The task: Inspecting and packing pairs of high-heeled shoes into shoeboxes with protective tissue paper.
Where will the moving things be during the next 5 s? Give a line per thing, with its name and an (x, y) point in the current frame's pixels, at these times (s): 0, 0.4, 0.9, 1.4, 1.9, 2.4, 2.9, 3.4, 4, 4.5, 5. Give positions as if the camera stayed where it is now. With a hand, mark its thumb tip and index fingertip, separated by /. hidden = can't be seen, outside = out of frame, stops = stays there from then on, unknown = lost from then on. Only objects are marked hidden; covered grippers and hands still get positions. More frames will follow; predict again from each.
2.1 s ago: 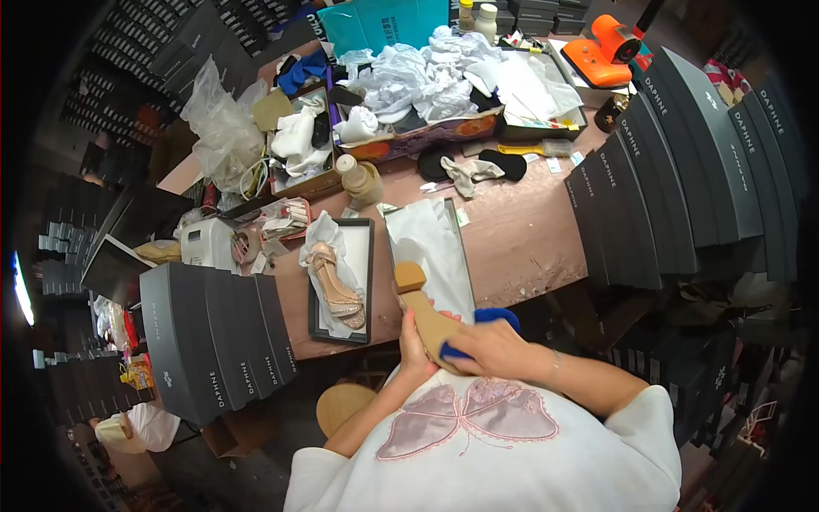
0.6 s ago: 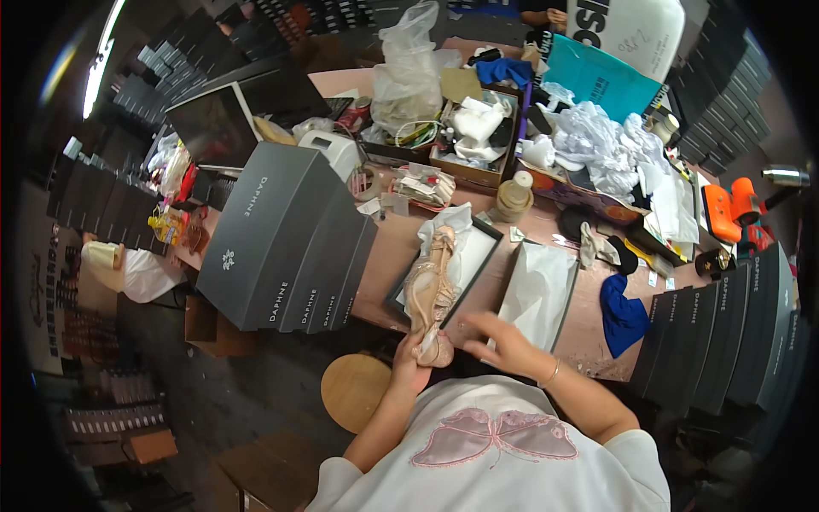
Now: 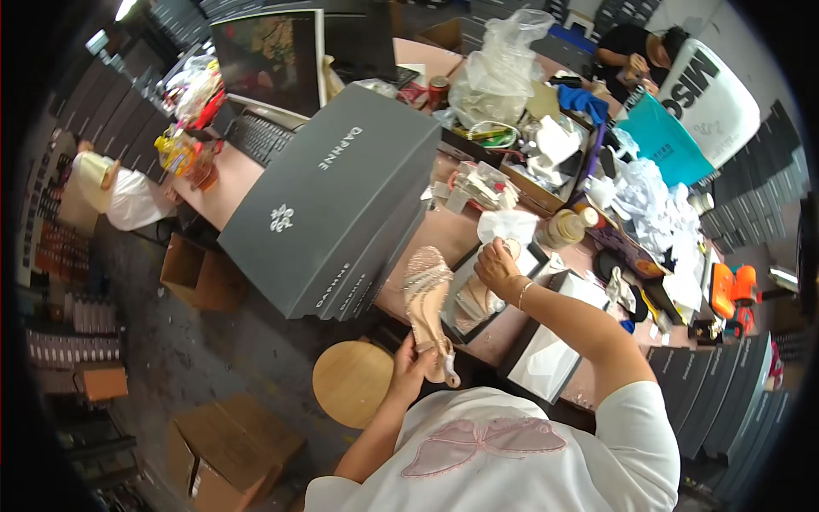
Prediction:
rose-gold block-heel sandal: (429, 314) (490, 298) (502, 253) (549, 328) (551, 326) (553, 324) (555, 326) (546, 334) (598, 372) (590, 374) (546, 353)
rose-gold block-heel sandal: (481, 289) (560, 301) (614, 362) (578, 344) (582, 345) (585, 345) (586, 345) (612, 360) (607, 370) stops
white tissue shoe bag: (507, 228) (507, 228) (507, 228) (507, 228) (507, 228) (507, 228) (507, 228) (507, 228) (554, 255) (538, 265) (493, 284)
left hand: (435, 349)/(432, 328) (483, 335)/(491, 317) (503, 272)/(504, 267) (527, 341)/(539, 343) (532, 346)/(545, 342) (532, 345)/(547, 341) (536, 354)/(547, 340) (528, 336)/(549, 340) (586, 295)/(585, 282) (564, 283)/(563, 275) (502, 316)/(515, 296)
right hand: (488, 271)/(490, 264) (551, 320)/(549, 322) (608, 370)/(593, 368) (581, 352)/(567, 344) (585, 358)/(572, 347) (586, 362)/(576, 347) (584, 365)/(573, 349) (607, 373)/(598, 365) (581, 397)/(585, 377) (600, 393)/(589, 358) (570, 355)/(546, 341)

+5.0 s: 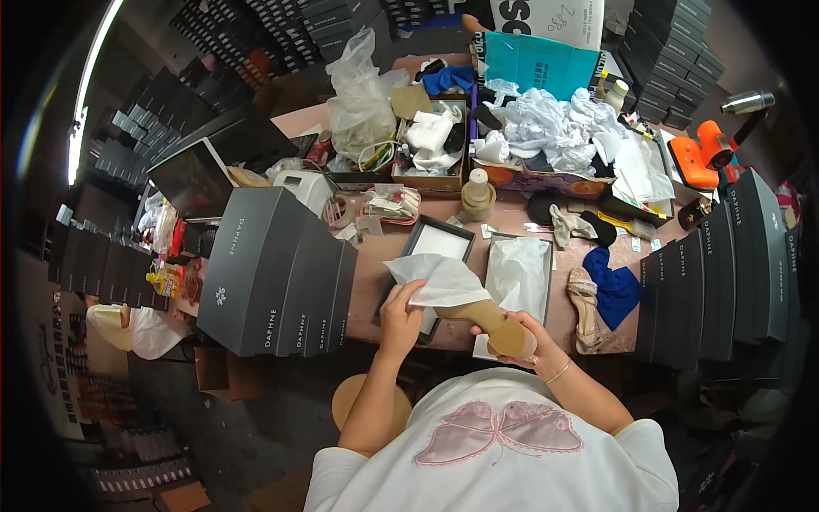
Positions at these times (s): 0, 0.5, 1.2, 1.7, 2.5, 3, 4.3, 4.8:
white tissue shoe bag: (435, 279) (453, 283) (512, 298) (504, 298) (452, 265) (605, 315) (507, 295) (503, 299)
white tissue shoe bag: (517, 275) (517, 275) (517, 275) (517, 275) (517, 275) (520, 297) (398, 251) (402, 251)
left hand: (422, 303)/(423, 281) (462, 309)/(470, 287) (502, 355)/(535, 342) (484, 379)/(511, 367) (421, 280)/(419, 267) (514, 262)/(525, 251) (499, 335)/(502, 329) (386, 226)/(367, 202)
right hand: (509, 312)/(480, 309) (497, 300)/(471, 301) (519, 280)/(498, 277) (518, 288)/(494, 283) (525, 316)/(496, 306) (598, 344)/(599, 328) (527, 300)/(529, 297) (524, 315)/(528, 304)

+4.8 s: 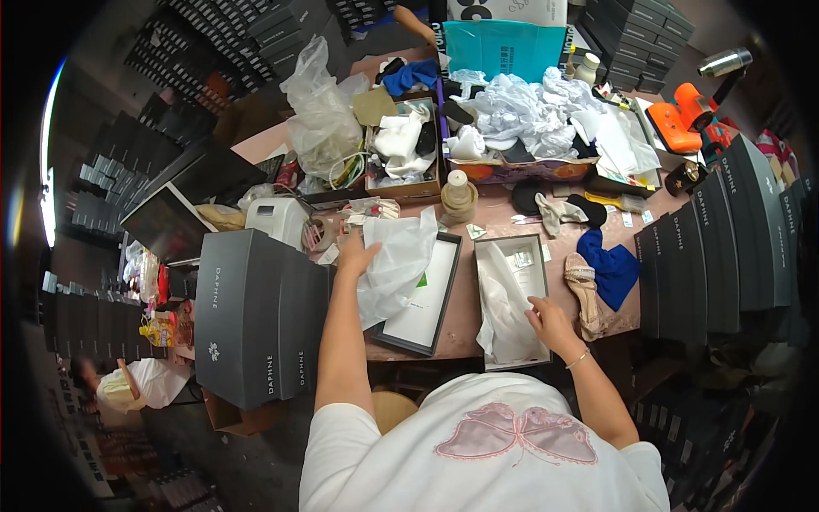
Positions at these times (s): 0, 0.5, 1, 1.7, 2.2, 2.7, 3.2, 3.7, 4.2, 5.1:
rose-gold block-heel sandal: (584, 294) (589, 281) (595, 290) (529, 348) (515, 371) (523, 352) (531, 341) (488, 350) (518, 337) hidden
white tissue shoe bag: (394, 264) (398, 261) (398, 261) (444, 268) (452, 279) (447, 238) (440, 244) (436, 266) (469, 265) (528, 271)
left hand: (374, 241)/(350, 219) (359, 307)/(355, 291) (364, 332)/(358, 302) (446, 302)/(459, 279) (453, 282)/(449, 270) (482, 304)/(477, 264) (447, 306)/(443, 289) (452, 301)/(456, 291) (432, 307)/(433, 306) (534, 351)/(552, 348)
right hand: (528, 314)/(530, 301) (570, 315)/(580, 290) (588, 321)/(595, 296) (521, 342)/(492, 321) (526, 349)/(488, 335) (523, 341)/(498, 328) (540, 341)/(514, 328) (485, 325)/(463, 320) (531, 316)/(504, 312) (520, 296)/(525, 267)

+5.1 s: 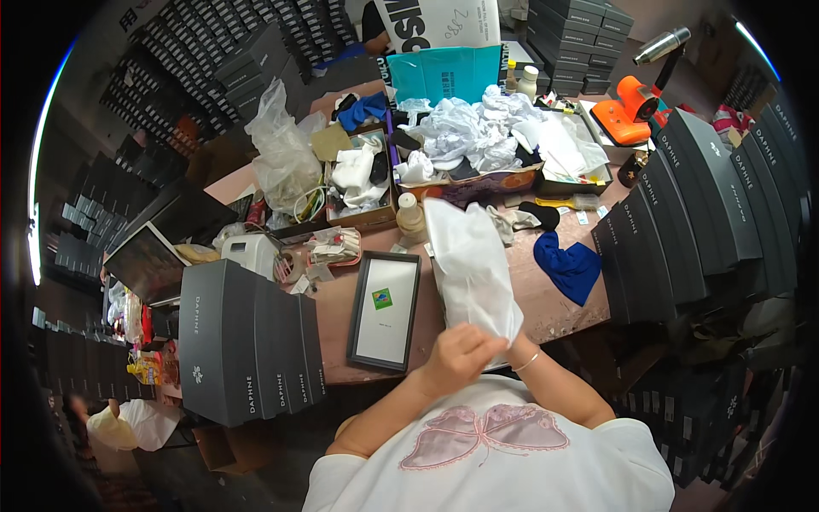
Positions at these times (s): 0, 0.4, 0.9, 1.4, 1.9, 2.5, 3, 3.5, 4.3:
white tissue shoe bag: (471, 275) (500, 295) (510, 295) (522, 291) (528, 281) (447, 320) (475, 300) (473, 304) hidden
grey Daphne shoebox lid: (384, 311) (384, 311) (384, 311) (384, 311) (384, 311) (384, 311) (384, 311) (403, 304) (467, 314)
grey shoebox base: (472, 302) (472, 302) (472, 302) (472, 302) (472, 302) (472, 302) (472, 302) (477, 294) (481, 319)
left hand: (487, 348)/(502, 342) (505, 373)/(516, 364) (506, 375)/(516, 366) (517, 379)/(526, 370) (504, 380)/(506, 354) (410, 336)/(389, 267) (443, 315)/(438, 305) (405, 351)/(408, 348) (441, 347)/(438, 333)
right hand: (471, 301)/(472, 274) (492, 295)/(494, 259) (504, 295)/(508, 258) (507, 298)/(512, 261) (510, 298)/(516, 262) (530, 340)/(507, 306) (495, 328)/(499, 303) (505, 314)/(509, 287) (494, 321)/(496, 322)

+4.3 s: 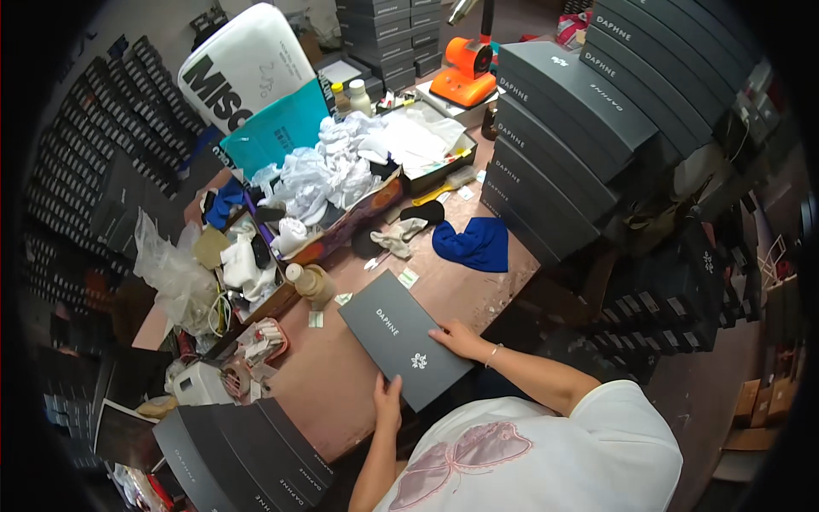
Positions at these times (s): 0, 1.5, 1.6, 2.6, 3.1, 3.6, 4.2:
grey Daphne shoebox lid: (404, 338) (461, 191) (499, 153) hidden hidden hidden hidden
grey shoebox base: (407, 346) (684, 250) (737, 230) hidden hidden hidden hidden
grey Daphne shoebox lid: (198, 461) (198, 461) (198, 461) (221, 456) (403, 336) (348, 377) (324, 405)
grey shoebox base: (224, 454) (224, 454) (224, 454) (243, 457) (400, 354) (339, 340) (339, 340)
small white paper card: hidden hidden hidden hidden hidden (387, 305) (393, 355)
left hand: (399, 378)/(391, 368) (465, 327)/(450, 279) (492, 300)/(468, 240) (236, 498)/(228, 478) (386, 367)/(383, 360) (327, 393)/(299, 380) (396, 337)/(392, 326)
right hand: (431, 332)/(435, 330) (563, 281)/(575, 224) (602, 235)/(619, 183) (319, 433)/(302, 411) (431, 323)/(435, 325) (396, 415)/(378, 405) (425, 361)/(398, 349)

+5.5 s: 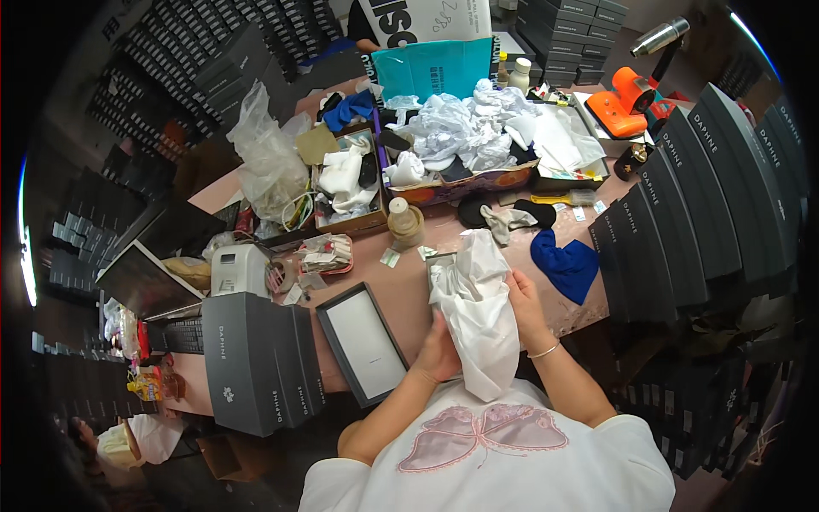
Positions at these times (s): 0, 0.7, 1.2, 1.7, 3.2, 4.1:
white tissue shoe bag: (477, 311) (430, 316) (424, 309) (443, 310) (335, 312) (354, 349)
rose-gold block-heel sandal: hidden hidden hidden hidden (458, 300) (433, 345)
left hand: (434, 304)/(472, 295) (398, 302)/(423, 295) (390, 314)/(414, 294) (382, 291)/(386, 282) (391, 327)/(375, 297) (408, 336)/(440, 327)
right hand: (503, 270)/(491, 277) (501, 316)/(506, 312) (441, 365)/(434, 342) (475, 350)/(469, 322) (473, 346)/(490, 337) (446, 382)/(439, 355)

